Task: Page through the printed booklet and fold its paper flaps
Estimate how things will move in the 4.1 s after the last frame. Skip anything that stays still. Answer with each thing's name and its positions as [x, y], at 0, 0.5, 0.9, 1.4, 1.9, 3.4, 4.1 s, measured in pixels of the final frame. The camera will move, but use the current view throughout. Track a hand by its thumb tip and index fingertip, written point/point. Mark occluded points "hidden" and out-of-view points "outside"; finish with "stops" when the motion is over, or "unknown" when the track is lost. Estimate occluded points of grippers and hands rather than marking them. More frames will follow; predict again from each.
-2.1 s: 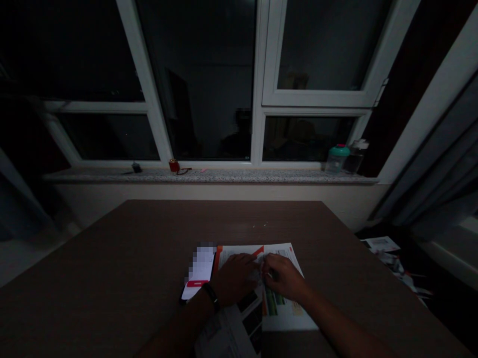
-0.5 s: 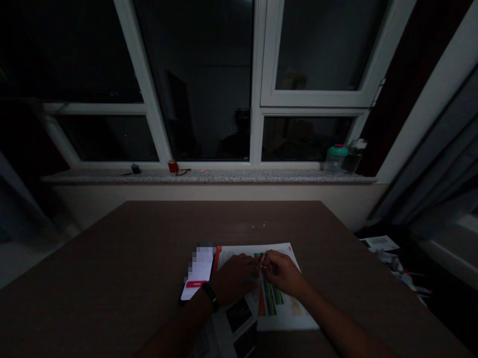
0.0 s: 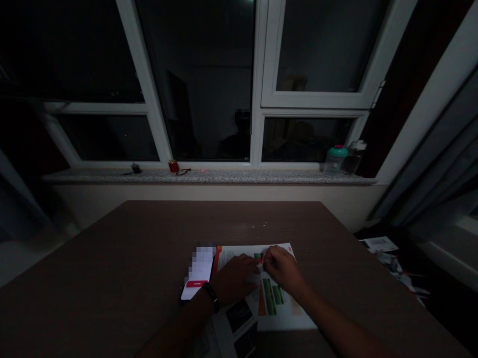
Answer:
loose printed page with red border: [224, 317] [220, 322] [220, 321] [220, 321] [227, 315] [230, 310] [231, 308]
right hand: [269, 260]/[268, 263] [266, 268]/[265, 275] [271, 259]/[270, 262] [269, 261]/[266, 265] [270, 260]/[268, 262] [269, 266]/[267, 268] [270, 257]/[270, 262]

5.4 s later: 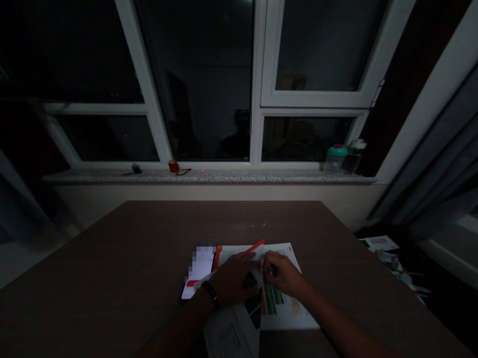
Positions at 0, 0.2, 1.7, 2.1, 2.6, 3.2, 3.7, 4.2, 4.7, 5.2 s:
loose printed page with red border: [231, 300] [231, 298] [235, 293] [236, 291] [235, 288] [236, 285] [235, 284] [237, 276] [237, 269] [237, 267]
left hand: [257, 294]/[262, 265] [256, 297]/[261, 263] [257, 283]/[261, 263] [258, 291]/[262, 264] [257, 292]/[262, 263] [259, 296]/[263, 263] [260, 293]/[262, 265] [256, 288]/[260, 261] [252, 282]/[260, 262] [250, 285]/[261, 262]
right hand: [269, 272]/[268, 273] [268, 264]/[269, 263] [264, 279]/[266, 277] [266, 271]/[268, 270] [265, 263]/[268, 264] [266, 272]/[266, 272] [266, 279]/[266, 278] [265, 277]/[269, 277] stops

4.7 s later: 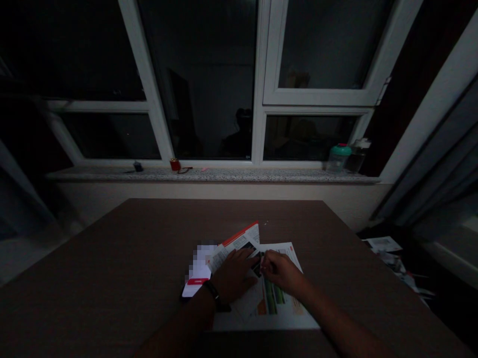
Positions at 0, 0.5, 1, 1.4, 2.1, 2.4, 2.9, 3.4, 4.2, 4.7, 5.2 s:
loose printed page with red border: [238, 268] [238, 267] [238, 266] [238, 267] [238, 282] [238, 283] [237, 290] [237, 293] [235, 300] [233, 303] [232, 304]
small pink craft knife: [263, 262] [261, 262] [261, 266] [261, 275] [262, 272] [263, 263] [262, 263] [263, 262] stops
left hand: [253, 282]/[261, 262] [251, 284]/[262, 262] [253, 284]/[262, 261] [255, 286]/[262, 262] [258, 282]/[260, 274] [256, 284]/[262, 264] [258, 288]/[264, 271] [257, 290]/[265, 270] [256, 291]/[263, 263] [259, 290]/[263, 270] [257, 288]/[264, 267]
right hand: [267, 271]/[267, 271] [266, 273]/[267, 274] [266, 280]/[266, 279] [266, 293]/[270, 290] [267, 285]/[271, 286] [268, 270]/[268, 274] [269, 271]/[266, 274] [268, 271]/[267, 275] [269, 269]/[268, 272] [270, 267]/[270, 270] [270, 265]/[270, 269]

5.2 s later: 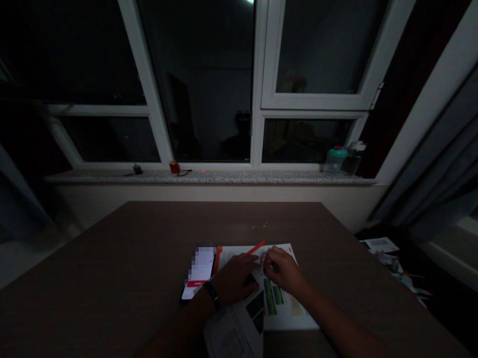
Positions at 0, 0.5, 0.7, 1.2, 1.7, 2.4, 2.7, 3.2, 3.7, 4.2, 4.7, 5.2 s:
loose printed page with red border: [232, 305] [230, 309] [230, 310] [227, 313] [226, 315] [222, 314] [223, 315] [226, 315] [247, 309] [251, 291] [244, 286] [244, 288]
small pink craft knife: [264, 261] [264, 260] [264, 266] [264, 267] [263, 266] [265, 258] [265, 264] [273, 255] [272, 256] [275, 258] [276, 257] [281, 251]
left hand: [256, 289]/[263, 268] [256, 290]/[263, 273] [256, 290]/[265, 271] [258, 292]/[262, 281] stops
right hand: [269, 266]/[269, 269] [270, 264]/[270, 267] [270, 273]/[269, 277] [269, 273]/[270, 277] [270, 274]/[270, 278] [272, 260]/[271, 264] [270, 270]/[270, 274] [274, 255]/[275, 257] [273, 260]/[271, 260] [271, 261]/[271, 261] [274, 260]/[268, 259] [278, 253]/[272, 250]

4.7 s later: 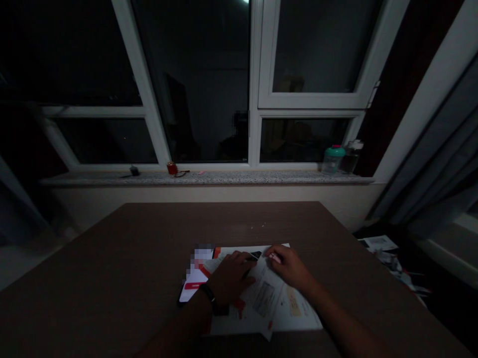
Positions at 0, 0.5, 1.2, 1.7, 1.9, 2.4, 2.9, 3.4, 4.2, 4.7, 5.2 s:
loose printed page with red border: [243, 287] [242, 290] [243, 290] [251, 293] [256, 296] [256, 295] [252, 295] [247, 294] [245, 281] stops
small pink craft knife: [275, 258] [280, 252] [284, 249] [285, 246] [283, 246] [277, 248] [272, 249] [278, 254] [273, 255] [269, 257] hidden
left hand: [254, 281]/[260, 265] [256, 286]/[261, 271] [254, 282]/[259, 271] [257, 291]/[264, 275] [258, 304]/[268, 284] [259, 301]/[269, 278] [264, 300]/[273, 270] [265, 296]/[272, 272] [254, 283]/[259, 262] [253, 281]/[259, 259] [258, 289]/[262, 261]
right hand: [273, 261]/[266, 260] [276, 253]/[270, 251] [279, 250]/[272, 246] [283, 255]/[276, 240] [276, 251]/[272, 242] [278, 258]/[266, 243] [270, 258]/[262, 242] [274, 265]/[266, 250] [267, 271]/[262, 249] [264, 275]/[259, 251] [262, 276]/[255, 252]

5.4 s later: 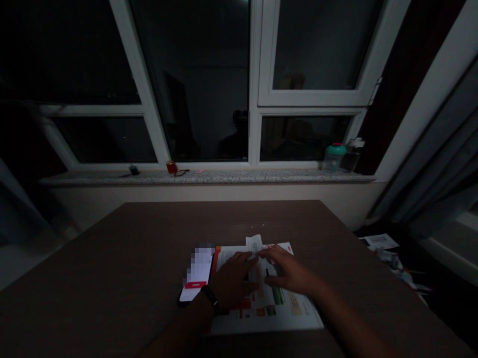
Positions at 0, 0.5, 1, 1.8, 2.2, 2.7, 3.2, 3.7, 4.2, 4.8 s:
left hand: [257, 287]/[261, 261] [254, 289]/[261, 261] [254, 288]/[263, 263] [256, 292]/[260, 263] [256, 293]/[260, 262] [257, 301]/[263, 264] [257, 302]/[263, 264] [257, 303]/[263, 264] stops
right hand: [269, 281]/[258, 255] [270, 288]/[257, 256] [268, 289]/[255, 256] [269, 292]/[255, 259] [268, 295]/[255, 260] [269, 302]/[254, 260] [271, 303]/[255, 261] [271, 304]/[255, 260] [271, 304]/[255, 260] [270, 276]/[262, 258]

